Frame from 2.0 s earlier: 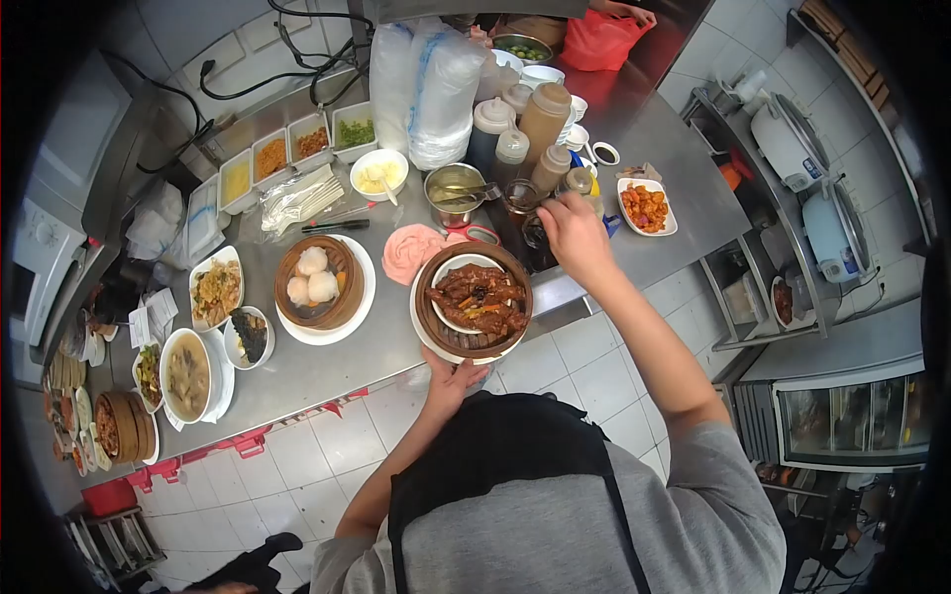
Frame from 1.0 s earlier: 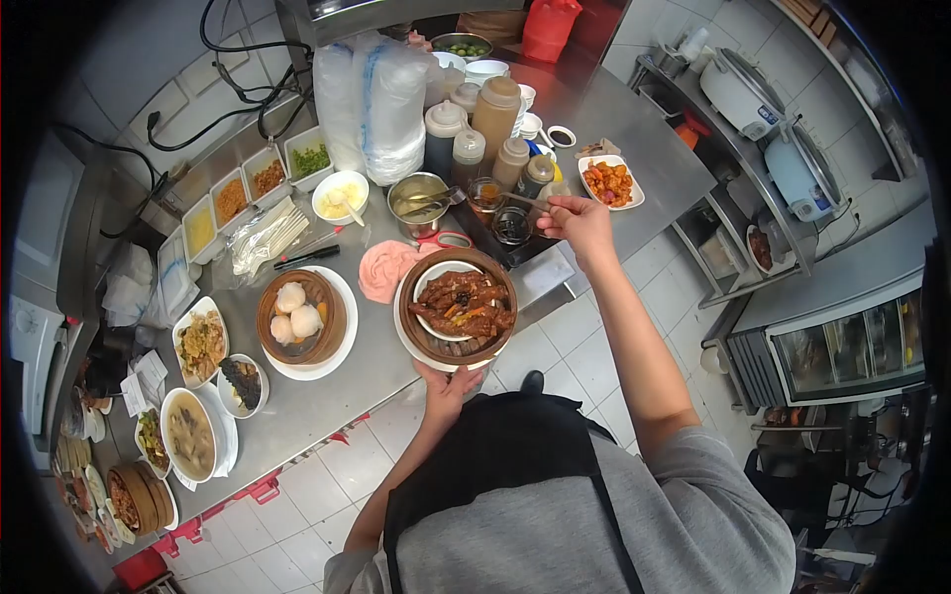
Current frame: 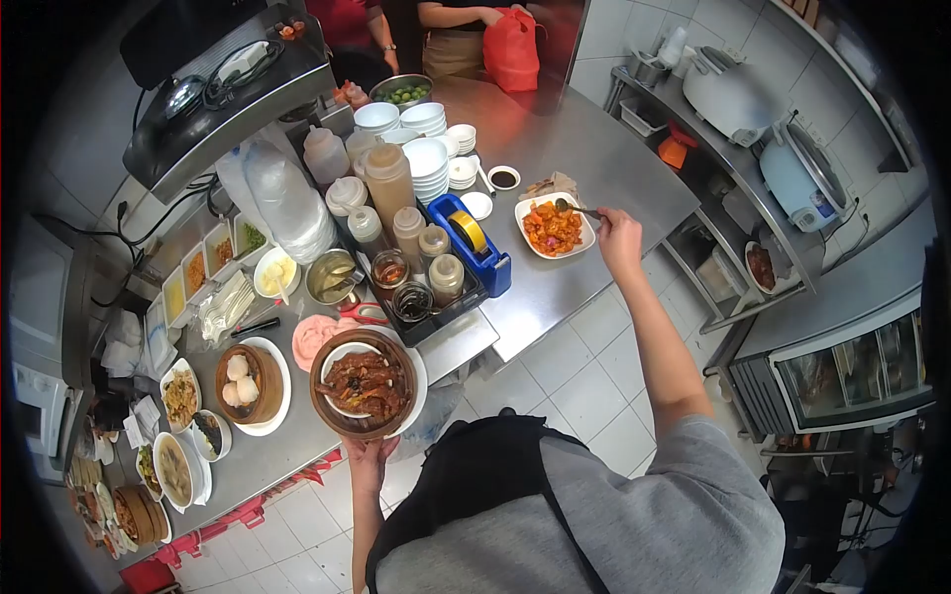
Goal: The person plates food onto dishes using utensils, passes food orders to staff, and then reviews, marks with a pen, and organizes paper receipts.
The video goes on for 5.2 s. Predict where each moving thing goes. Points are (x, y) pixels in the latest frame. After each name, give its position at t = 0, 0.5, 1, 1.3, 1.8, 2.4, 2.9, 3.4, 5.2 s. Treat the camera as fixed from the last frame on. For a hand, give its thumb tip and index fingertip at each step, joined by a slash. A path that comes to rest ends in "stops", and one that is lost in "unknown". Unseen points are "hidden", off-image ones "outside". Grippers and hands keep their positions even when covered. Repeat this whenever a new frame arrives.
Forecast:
bamboo steamer of chicken feet on white plate: (366, 383) (363, 385) (366, 383) (371, 385) (346, 401) (369, 383) stops
metal spoon: (580, 209) (525, 190) (306, 290) hidden hidden hidden hidden hidden hidden
left hand: (378, 434)/(350, 412) (377, 434)/(349, 412) (368, 447)/(345, 413) (369, 448)/(348, 413) (360, 450)/(341, 416) (375, 447)/(349, 413) (381, 440)/(343, 418) (364, 470)/(325, 461) (109, 531)/(105, 530)
right hand: (606, 216)/(601, 207) (542, 197)/(531, 193) (323, 280)/(318, 276) (195, 287)/(195, 287) (194, 270)/(201, 268) (199, 361)/(202, 360) (553, 195)/(553, 195) (554, 191)/(554, 189) (561, 233)/(572, 199)

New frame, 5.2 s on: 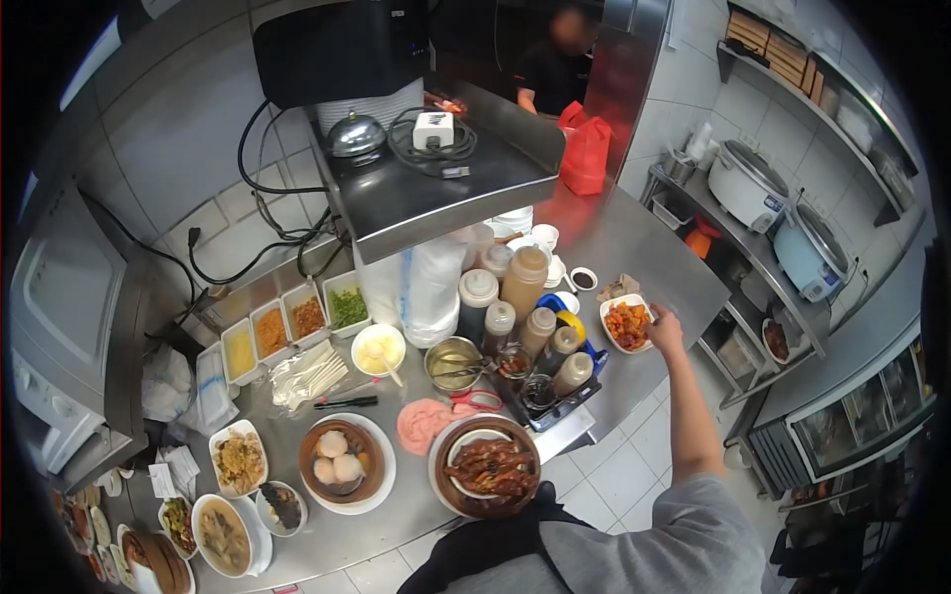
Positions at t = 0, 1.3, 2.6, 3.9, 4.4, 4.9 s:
square white dish of orange sweet and sour food: (629, 324) (629, 323) (629, 323) (637, 316) (616, 248) (606, 228)
white paper receipt: hidden (336, 404) (600, 159) hidden hidden hidden
left hand: (140, 593)/(132, 589) (133, 408)/(129, 392) (598, 159)/(592, 154) (737, 297)/(729, 274) outside (448, 581)/(452, 574)
right hand: (644, 332)/(651, 302) (372, 437)/(339, 404) (750, 377)/(751, 367) (655, 328)/(648, 326) (627, 256)/(620, 258) (636, 283)/(624, 288)

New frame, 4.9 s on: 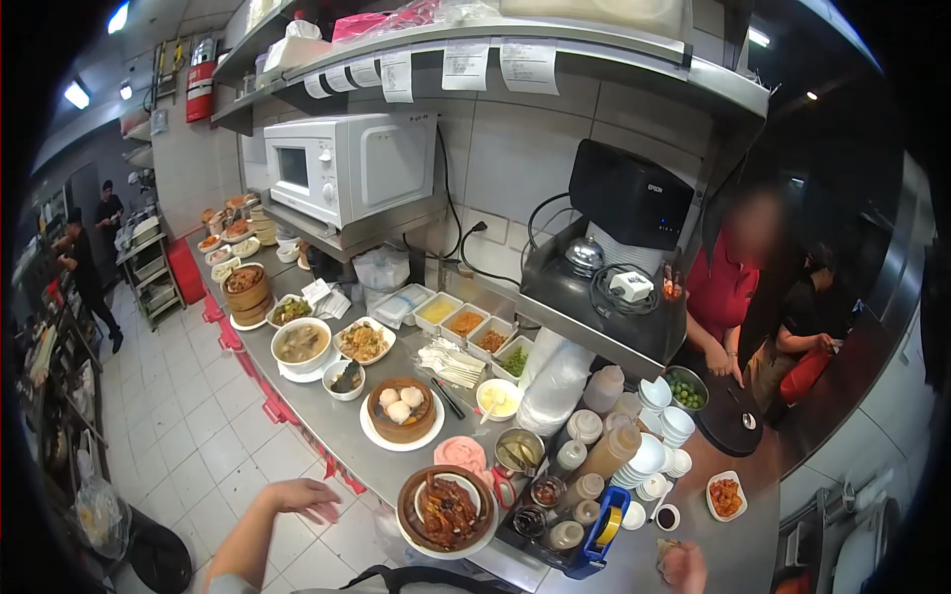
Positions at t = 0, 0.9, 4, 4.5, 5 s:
left hand: (332, 497)/(339, 505) (417, 456)/(437, 474) unknown
right hand: (691, 551)/(681, 549) (488, 541)/(493, 539) unknown

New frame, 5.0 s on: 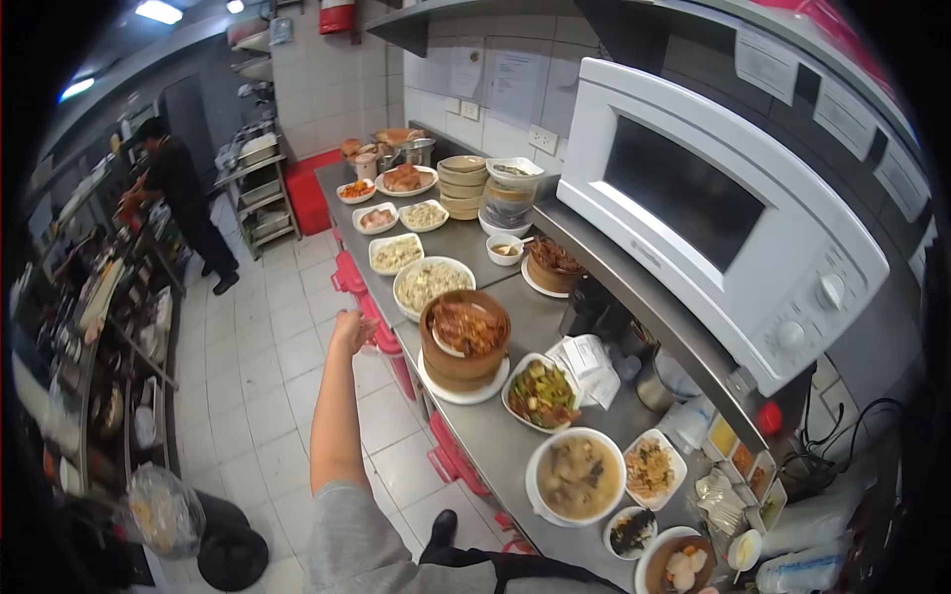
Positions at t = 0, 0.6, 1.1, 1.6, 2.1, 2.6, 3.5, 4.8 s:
square white bowl of fried rice: (395, 254) (398, 250) (455, 347) (572, 525) outside outside outside outside
left hand: (358, 302)/(353, 302) (378, 266)/(385, 264) unknown

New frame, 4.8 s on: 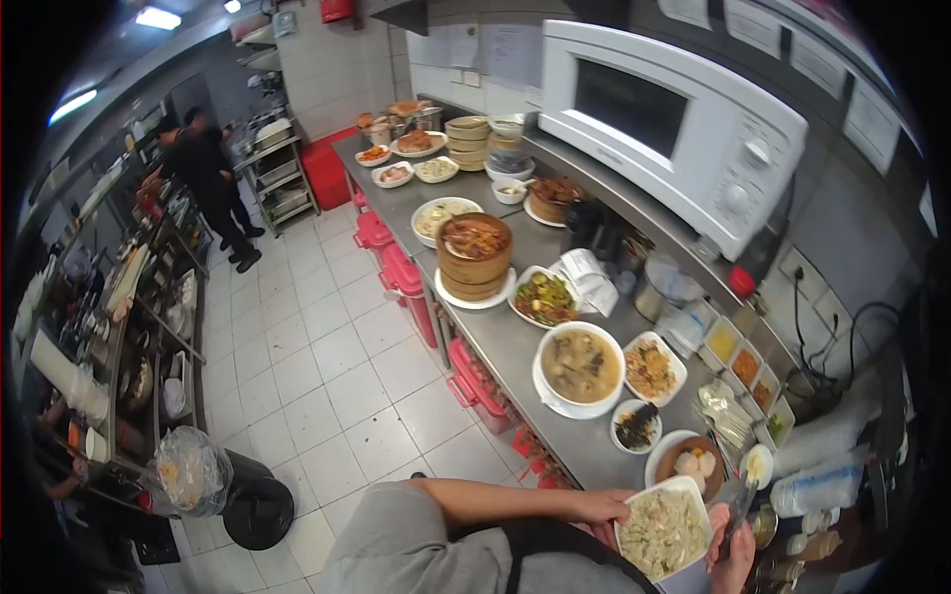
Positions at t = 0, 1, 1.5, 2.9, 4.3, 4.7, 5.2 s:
metal tongs: (739, 512) (409, 212) (428, 206) (433, 178) (406, 172) (406, 169) (385, 167)
square white bowl of fried rice: (663, 530) (350, 243) (389, 206) (396, 187) stops
left hand: (623, 520)/(648, 502) (324, 256)/(337, 250) (363, 204)/(377, 206) (375, 182)/(391, 187) stops
right hand: (736, 530)/(726, 512) (405, 228)/(419, 220) (416, 219)/(433, 212) (415, 187)/(428, 188) (400, 177)/(412, 177) (399, 174)/(411, 174) (381, 170)/(391, 168)

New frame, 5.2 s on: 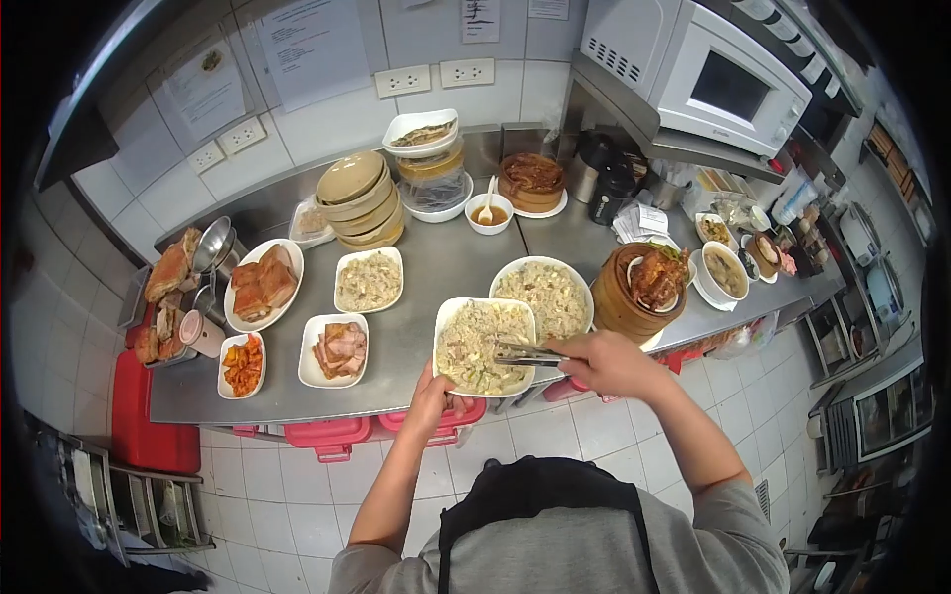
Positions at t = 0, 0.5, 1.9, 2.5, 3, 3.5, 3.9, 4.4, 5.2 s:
metal tongs: (529, 355) (512, 351) (524, 367) (524, 361) (527, 363) (658, 434) (667, 536) (723, 501) (816, 256)
square white bowl of fried rice: (484, 346) (483, 346) (489, 343) (496, 345) (493, 341) (490, 336) (562, 338) (750, 380) (779, 311)
left hand: (448, 383)/(452, 354) (446, 382)/(451, 353) (453, 383)/(456, 351) (459, 382)/(463, 349) (457, 381)/(458, 346) (454, 374)/(456, 345) (519, 371)/(528, 343) (730, 387)/(732, 373) (766, 317)/(764, 322)
right hand: (567, 364)/(551, 344) (552, 363)/(539, 346) (566, 376)/(548, 359) (568, 372)/(550, 357) (567, 376)/(549, 357) (682, 453)/(675, 443) (672, 547)/(673, 551) (723, 504)/(720, 514) (819, 267)/(819, 267)

